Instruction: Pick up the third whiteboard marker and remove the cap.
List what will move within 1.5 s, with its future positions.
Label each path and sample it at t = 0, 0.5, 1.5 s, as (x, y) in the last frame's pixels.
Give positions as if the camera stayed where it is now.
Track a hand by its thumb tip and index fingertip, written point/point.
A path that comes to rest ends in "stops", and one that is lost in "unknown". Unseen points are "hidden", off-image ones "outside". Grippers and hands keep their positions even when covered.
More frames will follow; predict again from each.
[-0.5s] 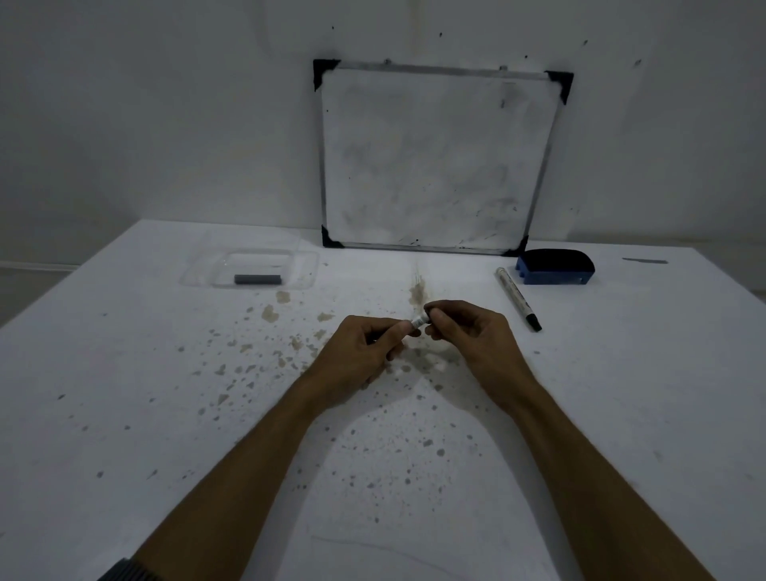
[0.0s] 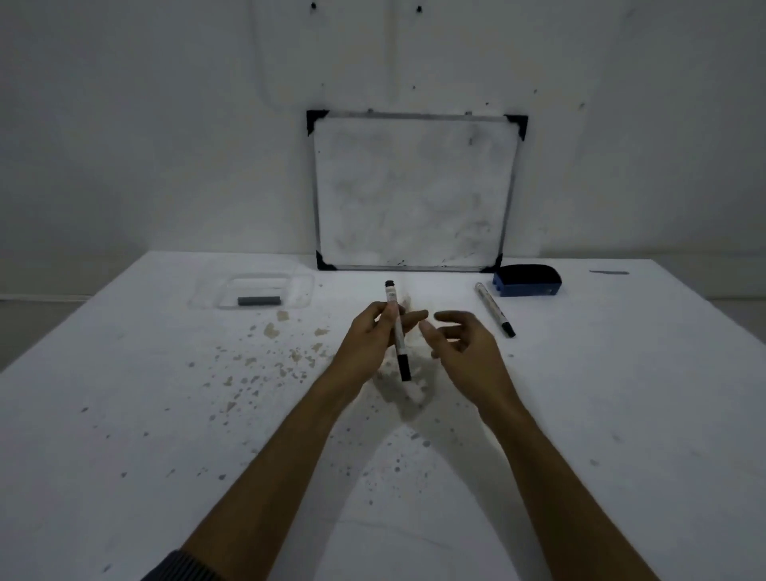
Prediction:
white marker with black cap: (397, 332) (492, 345) (484, 304)
left hand: (393, 301)/(408, 315) (487, 318)/(493, 332) (432, 339)/(427, 329)
right hand: (425, 322)/(437, 312) (495, 367)/(504, 360) (488, 313)/(498, 304)

